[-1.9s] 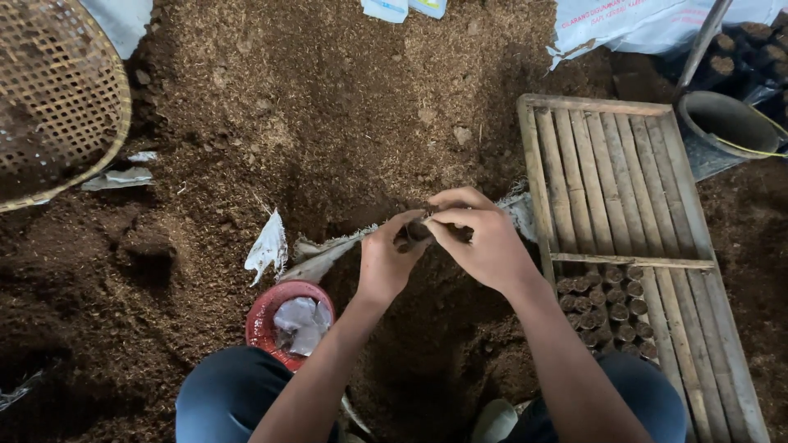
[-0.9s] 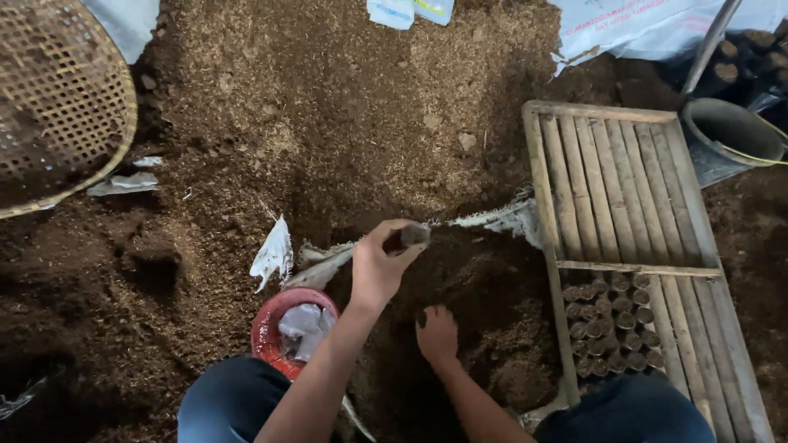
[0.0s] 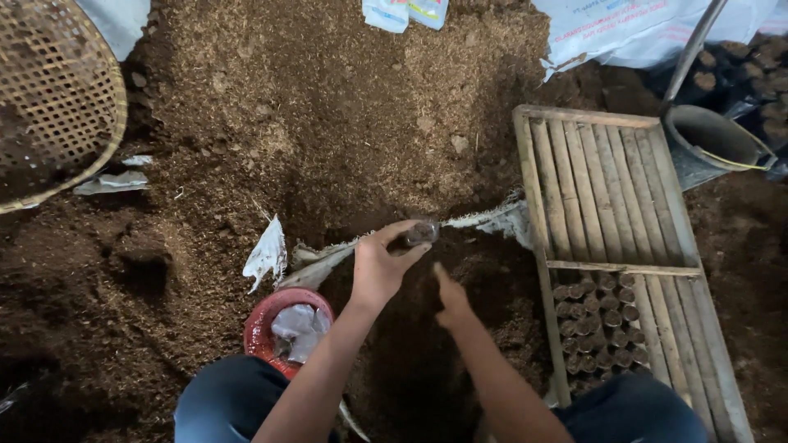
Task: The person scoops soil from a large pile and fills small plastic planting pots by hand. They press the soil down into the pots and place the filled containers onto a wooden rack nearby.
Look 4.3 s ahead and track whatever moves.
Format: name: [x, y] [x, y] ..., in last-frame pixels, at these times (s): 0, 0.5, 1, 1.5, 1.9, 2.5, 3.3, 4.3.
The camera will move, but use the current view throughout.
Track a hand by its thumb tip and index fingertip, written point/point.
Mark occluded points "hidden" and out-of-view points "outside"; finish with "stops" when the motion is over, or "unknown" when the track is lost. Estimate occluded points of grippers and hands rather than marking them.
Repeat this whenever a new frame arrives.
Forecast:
small clear plastic planting pot: [420, 234] [429, 234] [438, 239] [436, 239] stops
left hand: [426, 245]/[418, 221] [436, 248]/[427, 221] [443, 253]/[437, 223] [439, 253]/[436, 223] [439, 254]/[435, 225] [437, 253]/[428, 225] stops
right hand: [430, 259]/[443, 281] [493, 157]/[484, 190] [496, 125]/[488, 167] [496, 123]/[488, 165] [495, 123]/[488, 169] stops

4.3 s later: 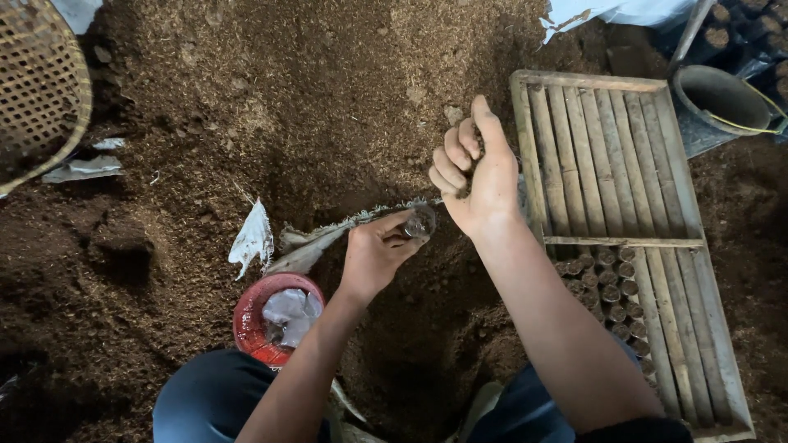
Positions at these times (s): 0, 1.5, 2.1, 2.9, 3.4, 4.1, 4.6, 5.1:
small clear plastic planting pot: [419, 224] [417, 223] [418, 222] [398, 217] [394, 216] [402, 217] [400, 214] [406, 217]
left hand: [422, 241]/[411, 210] [422, 239]/[412, 210] [422, 240]/[412, 211] [405, 230]/[392, 207] [407, 228]/[392, 206] [412, 219]/[395, 203] [388, 213]/[390, 206] [390, 210]/[393, 205]
right hand: [483, 100]/[478, 153] [481, 103]/[482, 155] [481, 104]/[485, 160] [396, 230]/[409, 216] [403, 218]/[403, 212] [403, 204]/[405, 199] [396, 207]/[400, 199] [395, 210]/[401, 199]

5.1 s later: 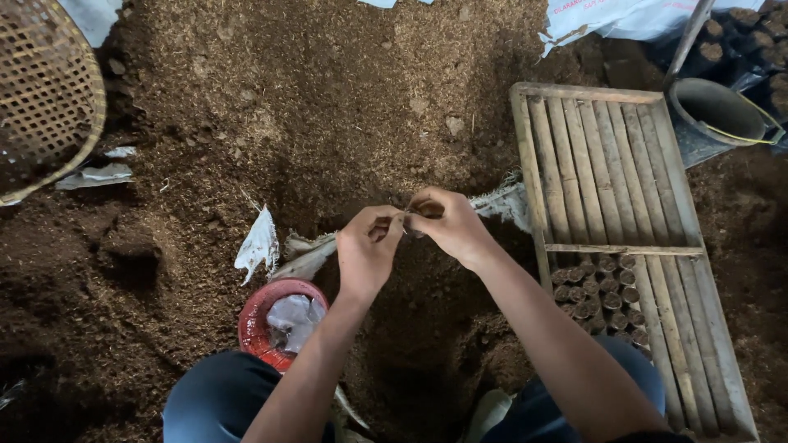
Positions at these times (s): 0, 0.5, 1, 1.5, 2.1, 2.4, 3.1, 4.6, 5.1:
right hand: [400, 216]/[405, 205] [403, 218]/[408, 198] [404, 210]/[402, 192] [396, 217]/[401, 196] [397, 216]/[397, 201] [393, 216]/[397, 199] [391, 212]/[392, 200] [393, 207]/[392, 191] [396, 206]/[391, 192]

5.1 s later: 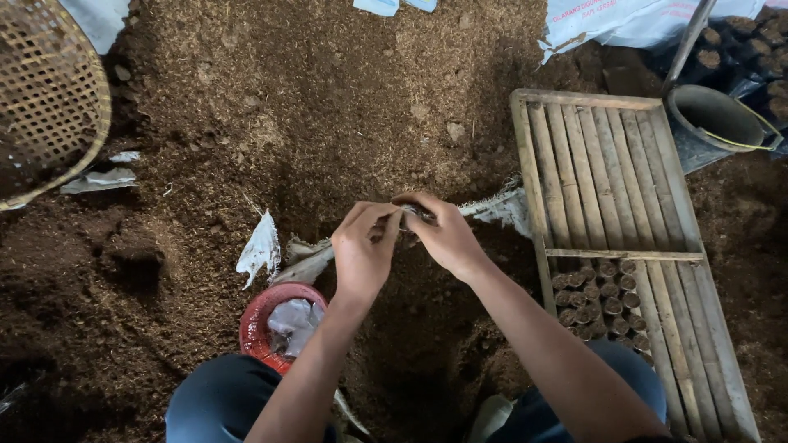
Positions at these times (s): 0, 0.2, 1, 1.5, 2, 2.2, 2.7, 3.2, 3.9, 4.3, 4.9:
small clear plastic planting pot: [409, 215] [409, 214] [410, 215] [406, 218] [406, 219] [406, 221] [403, 221] [389, 217] stops
left hand: [394, 213]/[394, 209] [395, 212]/[396, 208] [395, 214]/[396, 208] [391, 216]/[391, 211] [397, 223]/[398, 219] [393, 220]/[396, 217] [391, 221]/[393, 216] [388, 219]/[384, 214] [384, 213]/[375, 209] [391, 217]/[377, 200] [398, 220]/[384, 198]

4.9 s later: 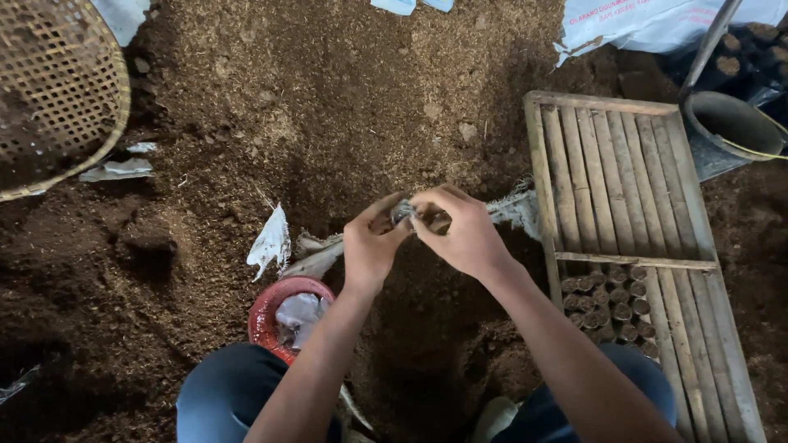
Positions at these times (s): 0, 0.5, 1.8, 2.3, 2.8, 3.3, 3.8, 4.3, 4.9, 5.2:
small clear plastic planting pot: [401, 213] [407, 220] [396, 208] [392, 206] [396, 208] [411, 209] [408, 220] [417, 218] stops
left hand: [411, 218]/[398, 196] [414, 224]/[400, 208] [401, 212]/[390, 206] [392, 208]/[391, 200] [400, 208]/[396, 201] [427, 226]/[401, 190] [421, 227]/[405, 199] [425, 230]/[417, 200] [421, 226]/[408, 198] [422, 231]/[411, 204]
right hand: [418, 218]/[413, 203] [427, 218]/[418, 215] [410, 215]/[407, 208] [406, 220]/[404, 211] [408, 217]/[410, 206] [427, 197]/[427, 191] [418, 216]/[414, 206] [426, 201]/[425, 195] [430, 229]/[429, 219] [434, 209]/[433, 201]

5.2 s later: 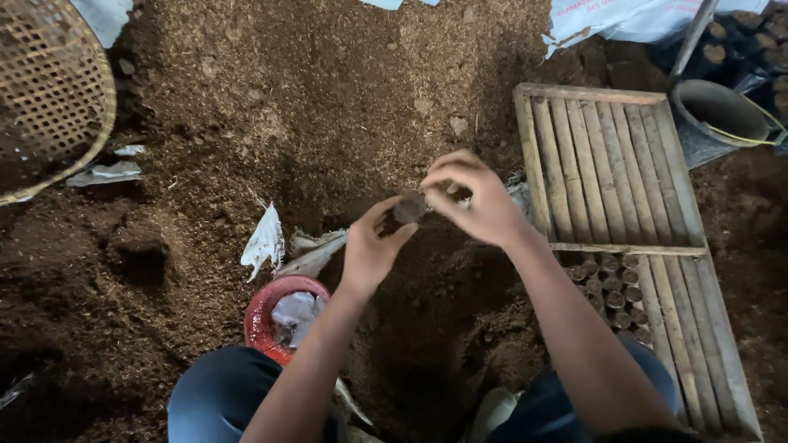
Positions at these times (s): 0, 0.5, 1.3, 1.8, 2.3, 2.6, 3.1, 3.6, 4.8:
small clear plastic planting pot: [409, 210] [403, 216] [408, 226] [413, 229] [413, 229] [412, 230] [410, 230] [407, 230] [401, 229]
left hand: [415, 225]/[403, 198] [413, 228]/[402, 203] [411, 241]/[401, 214] [415, 244]/[408, 218] [413, 246]/[406, 218] [413, 245]/[405, 218] [413, 244]/[403, 217] [410, 245]/[401, 218] [408, 244]/[397, 220]
right hand: [425, 202]/[424, 195] [403, 281]/[409, 274] [448, 201]/[444, 219] [456, 126]/[450, 155] [453, 127]/[445, 156] [459, 127]/[453, 160] [458, 129]/[456, 161] [453, 133]/[453, 165] [421, 162]/[427, 182]

